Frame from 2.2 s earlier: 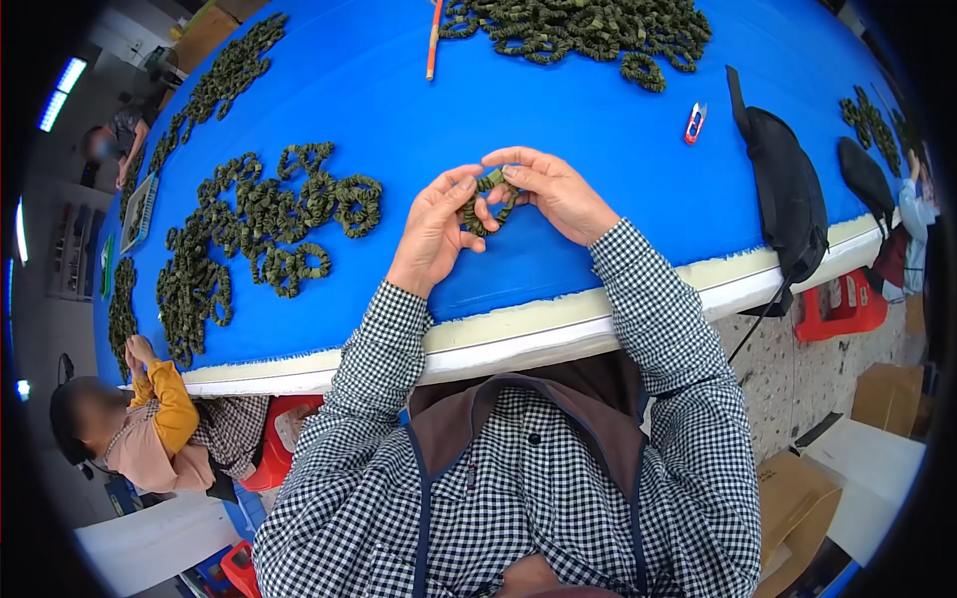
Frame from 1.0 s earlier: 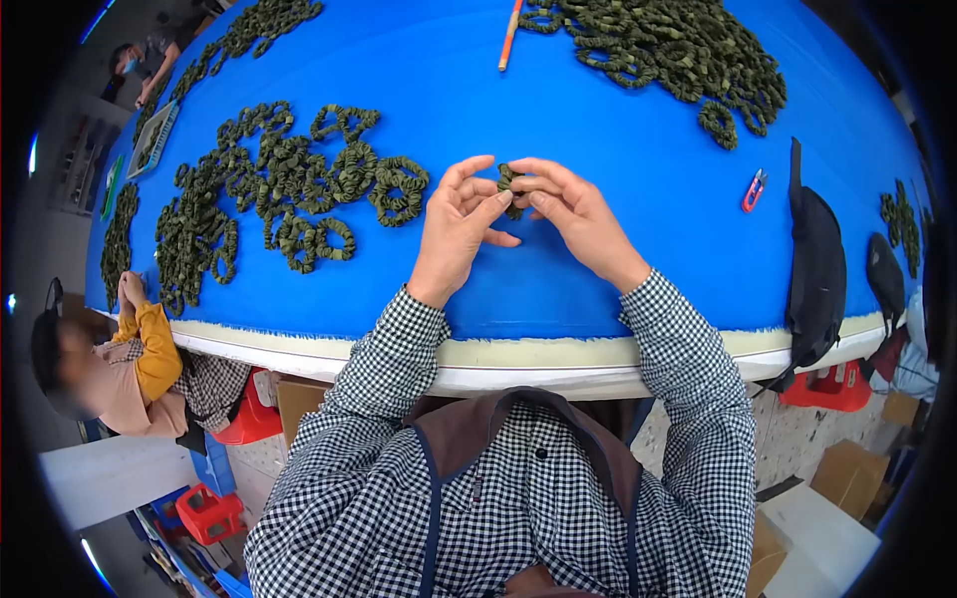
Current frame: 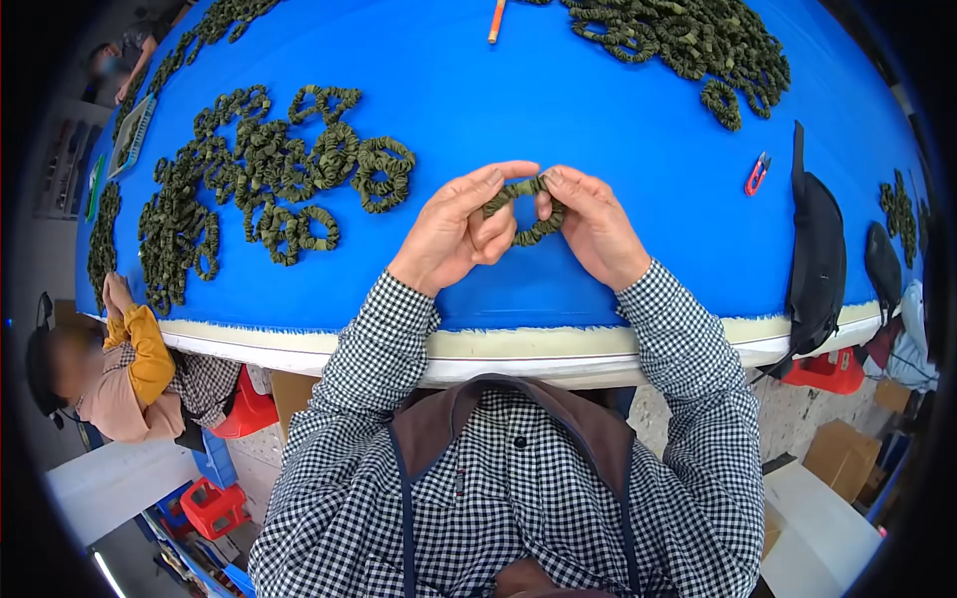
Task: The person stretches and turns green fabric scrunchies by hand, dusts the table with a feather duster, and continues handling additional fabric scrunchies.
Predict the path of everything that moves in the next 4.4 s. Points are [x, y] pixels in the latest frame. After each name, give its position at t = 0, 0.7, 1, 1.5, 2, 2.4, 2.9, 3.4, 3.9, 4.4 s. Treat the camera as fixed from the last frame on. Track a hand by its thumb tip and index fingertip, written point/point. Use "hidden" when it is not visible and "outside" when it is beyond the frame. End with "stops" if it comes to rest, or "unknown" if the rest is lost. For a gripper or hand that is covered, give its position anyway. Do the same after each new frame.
green fabric scrunchie: [525, 209] [530, 210] [520, 215] [514, 220] [513, 220] [512, 207] [505, 235] [472, 308] [393, 544] [383, 567]
left hand: [493, 175]/[528, 166] [499, 178]/[528, 161] [498, 178]/[525, 167] [498, 188]/[513, 173] [507, 195]/[520, 182] [479, 163]/[512, 167] [499, 193]/[500, 166] [476, 164]/[498, 160] [497, 175]/[514, 167] [495, 174]/[511, 168]
right hand: [554, 177]/[538, 185] [550, 177]/[534, 197] [533, 191]/[523, 206] [525, 210]/[515, 176] [506, 248]/[503, 171] [519, 219]/[522, 153] [510, 240]/[513, 190] [485, 307]/[456, 287] [430, 507]/[424, 496] [434, 530]/[445, 526]

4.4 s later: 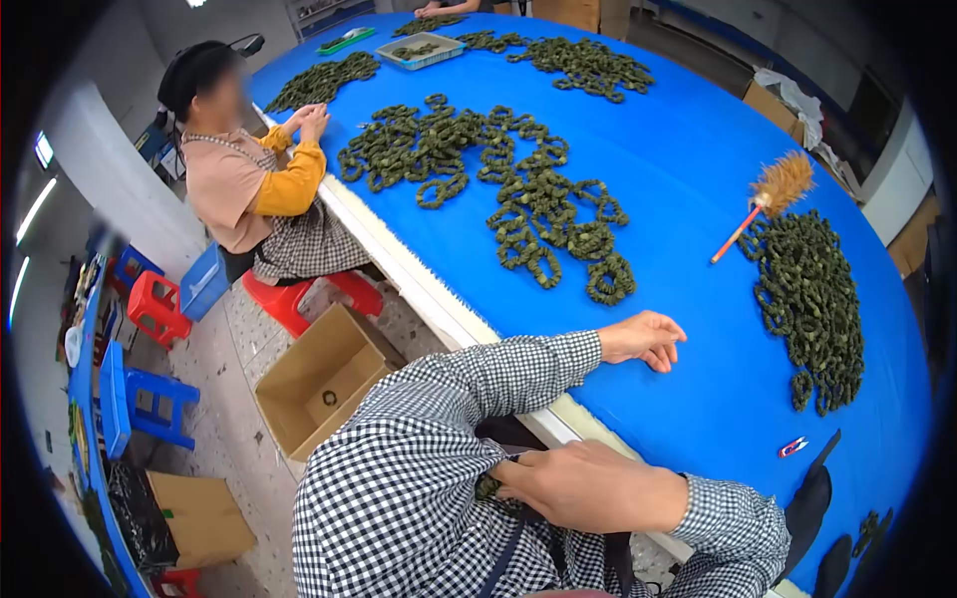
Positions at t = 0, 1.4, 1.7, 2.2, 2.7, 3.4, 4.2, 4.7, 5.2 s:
green fabric scrunchie: [487, 484] hidden [487, 412] stops
green fabric scrunchie: [610, 211] [610, 211] [610, 211] [610, 211] [610, 211] [610, 211] [610, 211] [620, 207] [724, 324]
left hand: [678, 335]/[683, 340] [683, 351]/[689, 355] [679, 350]/[685, 354] [678, 348]/[684, 352] [680, 351]/[686, 354] [679, 352]/[687, 356] [677, 340]/[685, 342] [624, 215]/[628, 200] [733, 316]/[743, 301]
right hand: [524, 492]/[533, 495] [499, 472]/[503, 468] [552, 550]/[528, 535] [711, 525]/[698, 459] [730, 590]/[629, 508] outside/[610, 585] [727, 551]/[718, 562] [737, 340]/[735, 324] [737, 327]/[734, 317]

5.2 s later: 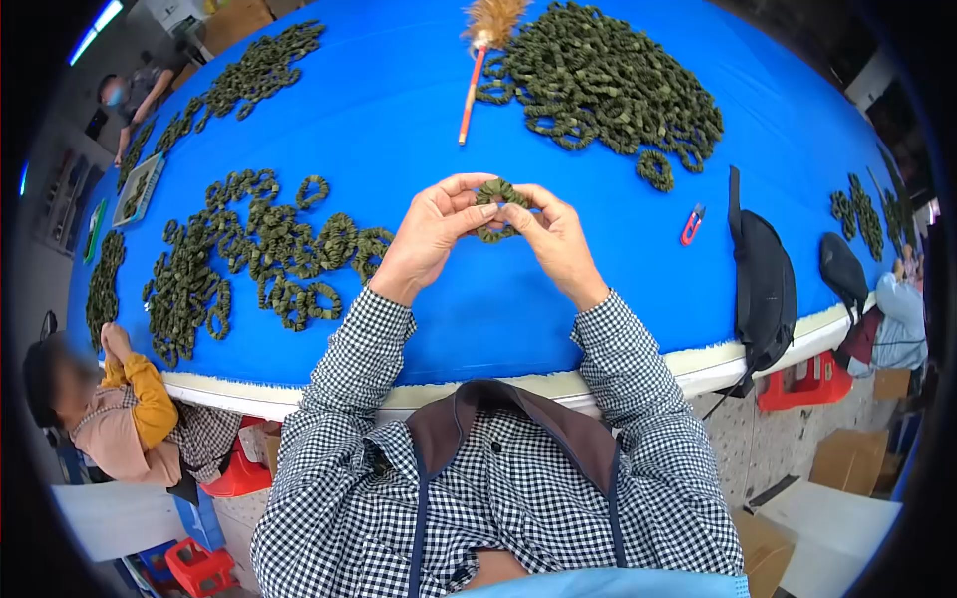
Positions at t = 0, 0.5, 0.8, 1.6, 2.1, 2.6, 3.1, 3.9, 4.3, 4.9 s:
green fabric scrunchie: [498, 209] [508, 209] [504, 212] [505, 263] [524, 267] [514, 256] [521, 249] [526, 288] [537, 326] [525, 265]
left hand: [489, 206]/[492, 176] [480, 208]/[497, 182] [479, 208]/[491, 185] [479, 229]/[505, 211] [523, 246]/[539, 224] [500, 259]/[516, 245] [523, 253]/[527, 243] [514, 301]/[524, 267] [521, 337]/[532, 309] [495, 260]/[514, 223]
right hand: [505, 210]/[498, 198] [531, 199]/[513, 198] [526, 207]/[511, 204] [548, 246]/[556, 264] [543, 245]/[535, 265] [563, 236]/[554, 259] [543, 231]/[534, 256] [557, 283]/[555, 313] [569, 332]/[572, 361] [554, 245]/[539, 261]

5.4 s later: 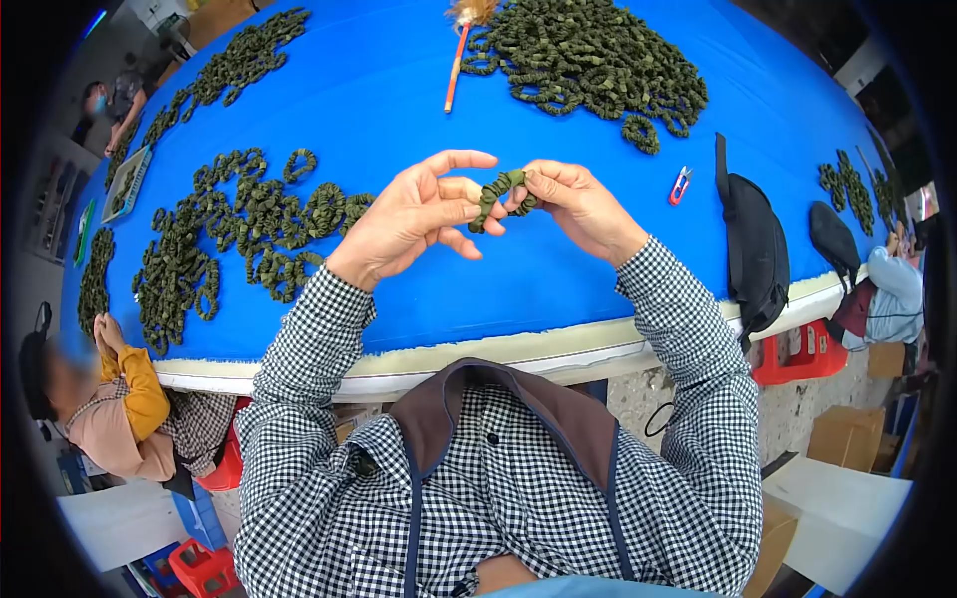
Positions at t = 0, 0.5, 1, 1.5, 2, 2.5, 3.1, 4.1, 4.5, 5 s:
green fabric scrunchie: [502, 199] [470, 206] [480, 193] [481, 185] [478, 191] [463, 246] [480, 308] [446, 335] [434, 339] [444, 316]
left hand: [480, 199]/[495, 160] [437, 206]/[449, 160] [427, 201]/[449, 153] [450, 205]/[438, 145] [459, 204]/[432, 147] [446, 203]/[471, 184] [503, 288]/[515, 271] [452, 368]/[445, 341] [438, 357]/[434, 341] [448, 330]/[444, 308]
right hand: [533, 175]/[519, 191] [495, 181]/[491, 204] [508, 162]/[499, 178] [498, 155]/[476, 169] [491, 162]/[470, 176] [471, 234]/[470, 238] [499, 308]/[501, 307] [471, 347]/[487, 365] [466, 340]/[475, 364] [451, 321]/[467, 341]

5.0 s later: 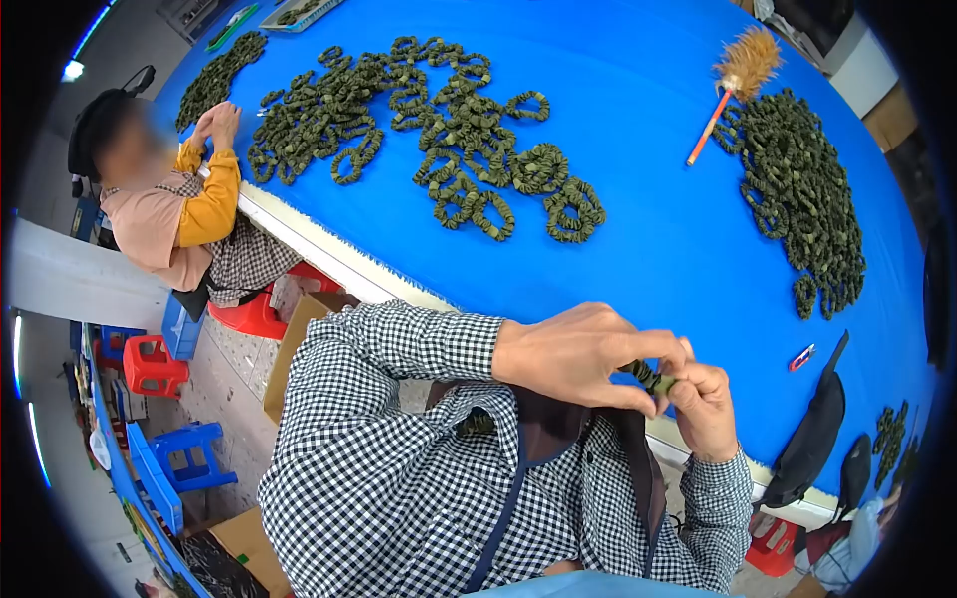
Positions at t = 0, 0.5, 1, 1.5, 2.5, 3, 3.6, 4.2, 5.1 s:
green fabric scrunchie: [649, 378] [648, 370] [657, 366] [688, 307] [695, 313] [679, 317] [678, 315] [681, 317] [682, 306]
left hand: [644, 392]/[660, 376] [639, 385]/[654, 368] [650, 374]/[662, 362] [689, 295]/[700, 280] [695, 298]/[691, 305] [675, 316]/[678, 308] [666, 312]/[678, 304] [665, 306]/[673, 306] [694, 315]/[698, 293]
right hand: [653, 387]/[649, 409] [673, 383]/[667, 408] [676, 371]/[670, 391] [706, 296]/[693, 305] [712, 299]/[698, 313] [705, 308]/[692, 330] [704, 306]/[695, 332] [706, 310]/[696, 329] [701, 305]/[680, 314]

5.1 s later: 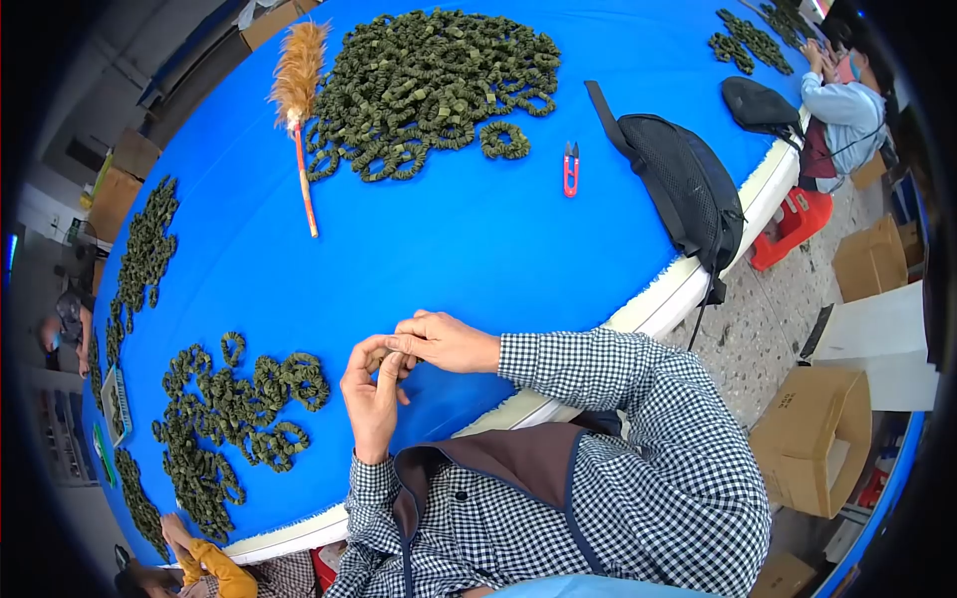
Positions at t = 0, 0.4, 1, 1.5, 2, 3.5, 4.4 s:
green fabric scrunchie: [386, 360] [403, 373] [391, 366] [391, 361] [397, 368] [378, 359] [394, 357]
left hand: [397, 354]/[385, 332] [381, 365]/[374, 341] [387, 370]/[369, 352] [394, 372]/[371, 347] [378, 375]/[374, 368] [376, 369]/[360, 320] [372, 362]/[366, 320]
right hand: [393, 339]/[400, 357] [387, 334]/[400, 359] [390, 335]/[407, 358] [391, 324]/[395, 341] [389, 336]/[394, 353] [386, 342]/[371, 326] [386, 350]/[381, 346]

